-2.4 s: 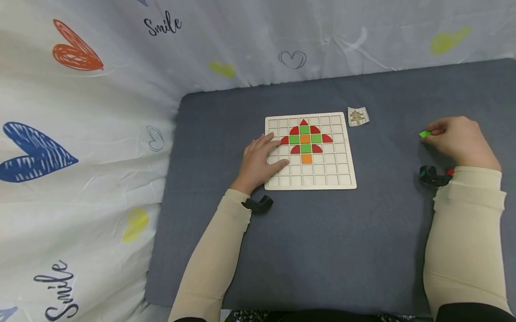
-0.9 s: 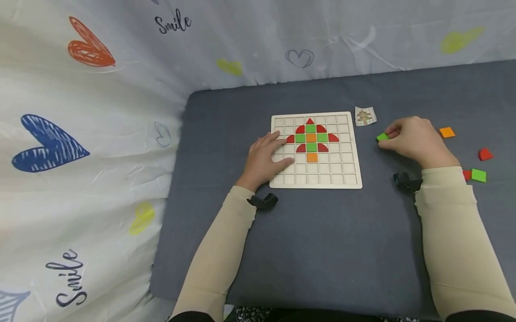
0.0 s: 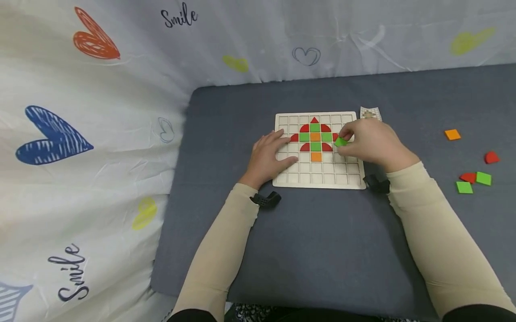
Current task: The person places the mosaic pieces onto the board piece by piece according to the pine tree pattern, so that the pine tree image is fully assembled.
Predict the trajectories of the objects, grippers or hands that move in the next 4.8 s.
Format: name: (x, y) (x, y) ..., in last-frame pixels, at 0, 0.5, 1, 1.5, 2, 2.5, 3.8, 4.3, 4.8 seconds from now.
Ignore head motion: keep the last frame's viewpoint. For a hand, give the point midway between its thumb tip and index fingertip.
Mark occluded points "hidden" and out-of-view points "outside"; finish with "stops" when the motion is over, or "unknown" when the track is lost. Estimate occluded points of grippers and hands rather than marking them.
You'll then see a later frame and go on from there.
green square tile: (341, 142) (317, 148) (308, 154) stops
right hand: (340, 144) (316, 152) (307, 156) (303, 158) (303, 158) (306, 157) (378, 161) (416, 170) (449, 188)

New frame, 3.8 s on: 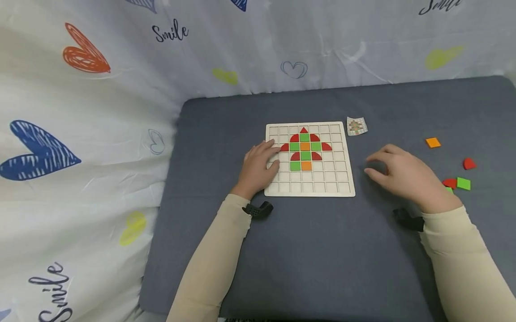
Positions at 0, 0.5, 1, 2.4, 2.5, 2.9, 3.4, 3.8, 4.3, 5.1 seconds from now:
green square tile: (449, 191) (449, 191) (449, 191) (432, 189) (426, 187) (402, 183) (368, 172) (341, 170) (321, 166) (317, 165)
right hand: (365, 168) (401, 177) (431, 193) (434, 193) (427, 192) (403, 187) (368, 174) (341, 173) (320, 168) (316, 169)

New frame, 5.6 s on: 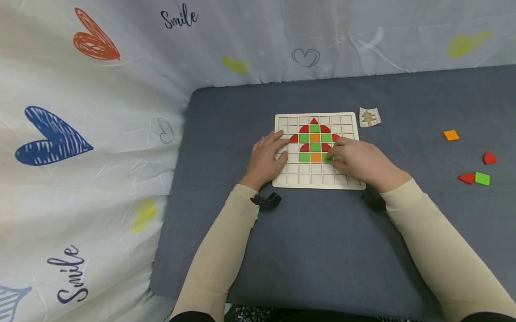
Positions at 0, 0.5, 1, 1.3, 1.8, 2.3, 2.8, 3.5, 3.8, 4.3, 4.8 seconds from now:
red quarter-circle tile: (468, 178) (468, 178) (468, 178) (468, 178) (468, 178) (468, 178) (465, 176) (458, 172) (448, 172) (418, 170) (394, 163)
right hand: (329, 163) (341, 159) (360, 160) (379, 166) (440, 167) (474, 176) (475, 177) (462, 175) (450, 176) (420, 174) (391, 168)

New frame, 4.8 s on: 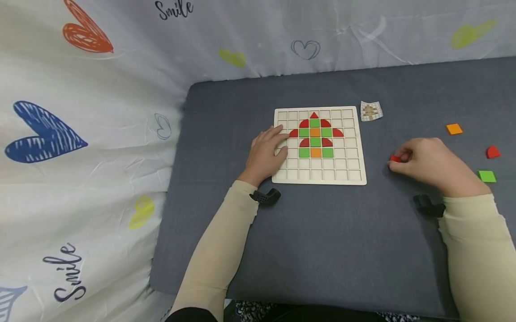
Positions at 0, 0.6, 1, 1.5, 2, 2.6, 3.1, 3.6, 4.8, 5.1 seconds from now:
red quarter-circle tile: (395, 158) (362, 148) (346, 149) (342, 151) stops
right hand: (392, 163) (359, 153) (344, 153) (337, 154) (339, 152) (348, 148) (369, 138) (413, 129) unknown

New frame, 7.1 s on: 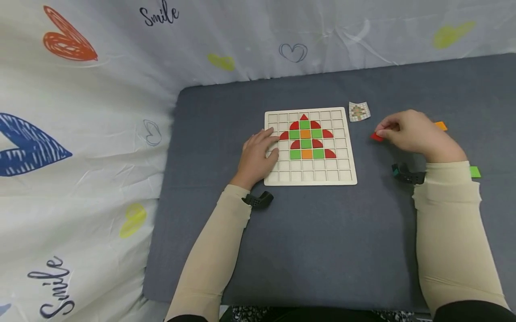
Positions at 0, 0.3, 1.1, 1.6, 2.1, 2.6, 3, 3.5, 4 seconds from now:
red quarter-circle tile: (377, 137) (351, 136) (289, 151) (283, 156) stops
right hand: (376, 132) (351, 132) (288, 147) (280, 152) (283, 152) (280, 157) (281, 160) (287, 157) (306, 150)

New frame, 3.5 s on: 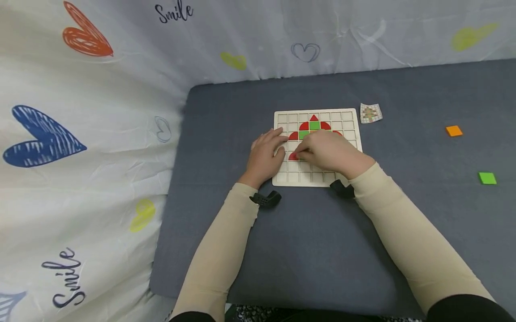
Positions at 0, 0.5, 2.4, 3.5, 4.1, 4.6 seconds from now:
green square tile: (487, 178) (487, 178) hidden (475, 173) (419, 165) (387, 151)
right hand: (296, 158) (316, 151) (454, 144) (475, 171) (414, 165) (380, 153)

